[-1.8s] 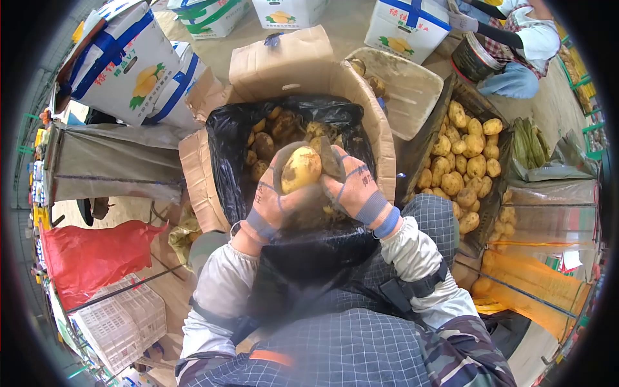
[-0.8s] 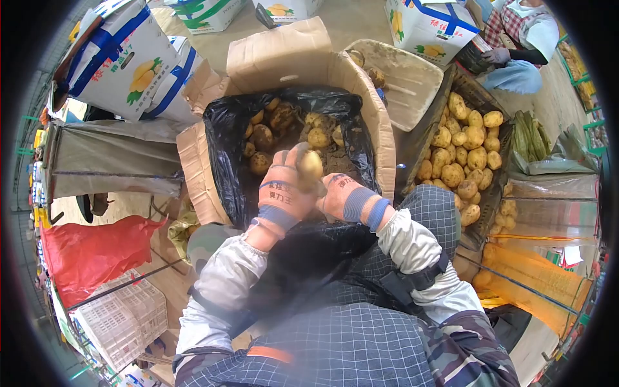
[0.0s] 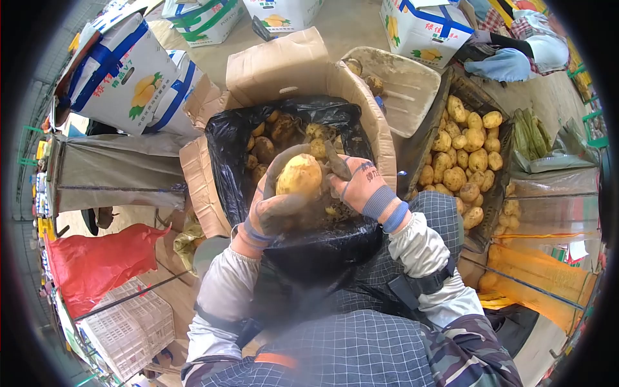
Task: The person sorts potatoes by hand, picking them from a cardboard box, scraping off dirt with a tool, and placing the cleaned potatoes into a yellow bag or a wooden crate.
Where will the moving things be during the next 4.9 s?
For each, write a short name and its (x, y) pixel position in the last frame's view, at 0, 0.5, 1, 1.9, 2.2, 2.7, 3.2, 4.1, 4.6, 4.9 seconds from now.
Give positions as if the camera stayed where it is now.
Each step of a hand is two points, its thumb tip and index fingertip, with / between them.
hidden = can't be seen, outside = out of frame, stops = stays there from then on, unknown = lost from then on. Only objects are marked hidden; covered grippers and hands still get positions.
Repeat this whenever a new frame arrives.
knife with wooden handle: (336, 162) (331, 168) (326, 187) (327, 167) (323, 182) (332, 164) (320, 179) (326, 145) (334, 133) (330, 146)
oval yellow potato: (299, 178) (294, 175) (297, 176) (295, 170) (294, 168) (187, 262) hidden hidden hidden hidden
long yellow potato: hidden hidden hidden hidden hidden hidden hidden hidden (305, 186) (287, 172)
left hand: (298, 192)/(309, 150) (281, 184)/(299, 147) (273, 162)/(303, 163) (286, 180)/(295, 151) (293, 177)/(295, 151) (180, 261)/(185, 256) (170, 220)/(165, 212) (301, 197)/(283, 186) (291, 203)/(298, 164) (266, 198)/(270, 154)
right hand: (329, 175)/(332, 159) (326, 182)/(331, 161) (325, 192)/(329, 178) (326, 182)/(328, 159) (322, 192)/(327, 169) (321, 179)/(320, 164) (320, 196)/(328, 180) (332, 156)/(340, 146) (339, 148)/(340, 132) (330, 159)/(336, 140)

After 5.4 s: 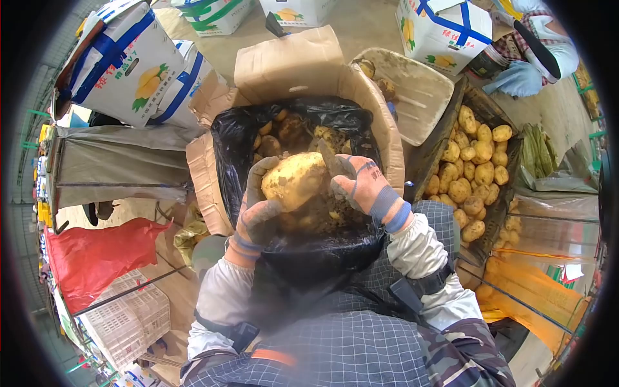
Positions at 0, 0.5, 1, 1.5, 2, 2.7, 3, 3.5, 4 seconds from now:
knife with wooden handle: (334, 163) (325, 167) (318, 194) (322, 165) (323, 171) (311, 189) (317, 197) (319, 186) (339, 174)
left hand: (275, 202)/(279, 160) (288, 188)/(280, 156) (291, 188)/(279, 159) (290, 194)/(281, 168) (301, 193)/(303, 164) (274, 171)/(297, 167) (280, 174)/(295, 167) (281, 175)/(299, 169) (276, 172)/(302, 171)
right hand: (334, 178)/(336, 157) (323, 186)/(331, 175) (315, 205)/(324, 182) (319, 184)/(320, 167) (322, 188)/(329, 170) (315, 203)/(320, 177) (314, 211)/(319, 185) (317, 193)/(326, 180) (332, 179)/(343, 168)

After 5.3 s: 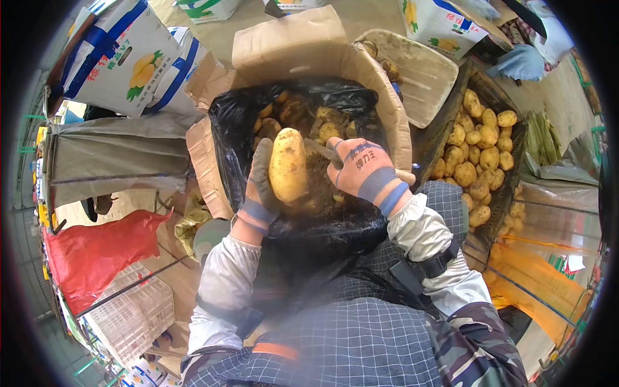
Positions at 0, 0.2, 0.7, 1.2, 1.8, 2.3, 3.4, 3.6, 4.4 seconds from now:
knife with wooden handle: (326, 153) (322, 176) (352, 160) (348, 151) (334, 136) (356, 129) (339, 135) (344, 128) (350, 144)
long yellow potato: (288, 165) (285, 166) (177, 255) (200, 240) hidden hidden hidden hidden hidden
spotted yellow potato: hidden hidden hidden hidden hidden hidden (300, 169) (301, 152) (313, 153)
left hand: (274, 158)/(284, 144) (255, 150)/(285, 149) (157, 260)/(170, 247) (204, 240)/(198, 248) (269, 156)/(263, 140) (290, 170)/(281, 151) (278, 151)/(303, 146) (286, 141)/(298, 130) (289, 140)/(302, 117)
right hand: (329, 162)/(335, 145) (320, 183)/(327, 169) (346, 165)/(344, 153) (341, 153)/(338, 151) (338, 154)/(352, 134) (366, 153)/(376, 130) (326, 156)/(339, 137) (334, 154)/(350, 119) (334, 142)/(324, 158)

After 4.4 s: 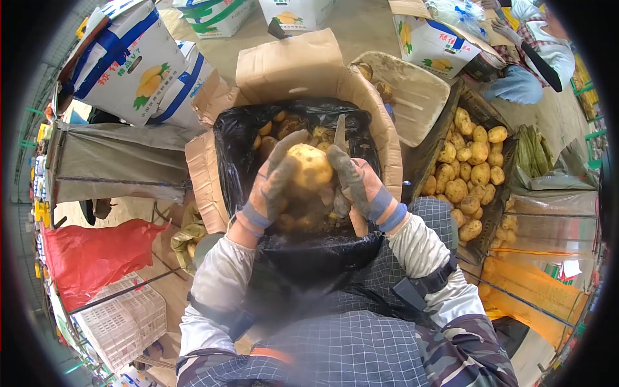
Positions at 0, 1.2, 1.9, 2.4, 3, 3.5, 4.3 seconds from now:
knife with wooden handle: (342, 160) (328, 173) (326, 168) (325, 182) (435, 184) (477, 164) (375, 178)
spotted yellow potato: (309, 167) (302, 163) (295, 161) (298, 164) (448, 130) hidden hidden
left hand: (287, 154)/(299, 135) (287, 153)/(298, 143) (288, 161)/(293, 151) (293, 162)/(293, 146) (269, 155)/(278, 153) (329, 152)/(319, 148) (335, 212)/(330, 143)
right hand: (328, 157)/(318, 173) (330, 184)/(337, 156) (330, 184)/(335, 161) (334, 196)/(337, 169) (463, 133)/(448, 127) (474, 143)/(465, 137) (348, 191)/(344, 165)

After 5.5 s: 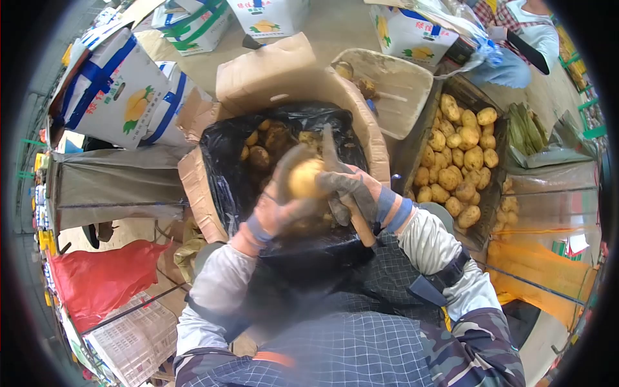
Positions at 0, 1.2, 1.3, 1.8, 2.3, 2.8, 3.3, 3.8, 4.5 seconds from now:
knife with wooden handle: (339, 177) (399, 142) (356, 151) (338, 170) (330, 171) (334, 165) (322, 173) (317, 177) (315, 192)
large muddy potato: hidden (282, 176) (290, 182) (298, 190) (295, 190) (287, 182) (279, 176) (281, 195) (279, 188)
left hand: (315, 205)/(304, 148) (273, 185)/(269, 162) (276, 191)/(275, 169) (308, 230)/(288, 167) (311, 220)/(287, 164) (276, 201)/(277, 161) (293, 198)/(256, 153) (261, 173)/(266, 165) (243, 166)/(259, 162)
right hand: (320, 178)/(311, 177) (381, 154)/(374, 141) (350, 173)/(351, 156) (308, 182)/(311, 154) (302, 191)/(309, 164) (310, 156)/(312, 156) (304, 179)/(300, 174) (290, 184)/(295, 164) (294, 197)/(288, 197)

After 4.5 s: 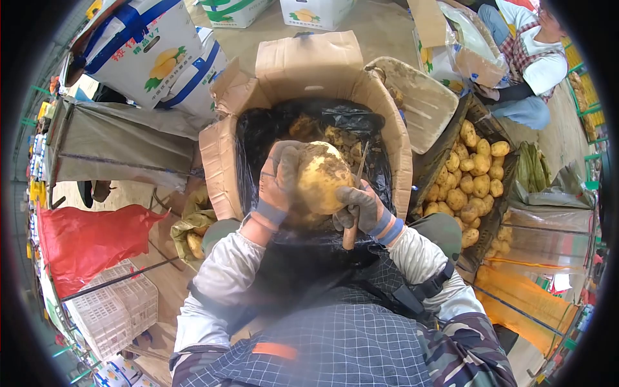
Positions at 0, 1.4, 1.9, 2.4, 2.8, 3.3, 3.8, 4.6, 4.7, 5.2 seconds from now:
knife with wooden handle: (357, 189) (361, 185) (340, 233) (350, 175) (359, 185) (360, 174) (356, 175) (363, 168) (361, 170) (356, 200)
large muddy potato: (323, 178) (331, 172) (331, 167) (324, 173) (327, 164) (326, 163) (325, 168) (337, 155) (335, 155) (347, 151)
left hand: (292, 149)/(305, 148) (316, 166)/(316, 147) (303, 152)/(313, 130) (303, 150)/(303, 147) (293, 144)/(297, 139) (317, 157)/(316, 133) (310, 147)/(311, 138) (331, 157)/(319, 136) (328, 155)/(318, 136) (307, 146)/(302, 140)
right hand: (338, 190)/(326, 189) (338, 199)/(332, 183) (367, 152)/(318, 165) (321, 195)/(331, 160) (341, 170)/(332, 169) (335, 173)/(333, 165) (329, 187)/(334, 163) (336, 169)/(342, 150) (335, 169)/(338, 155) (372, 147)/(343, 152)

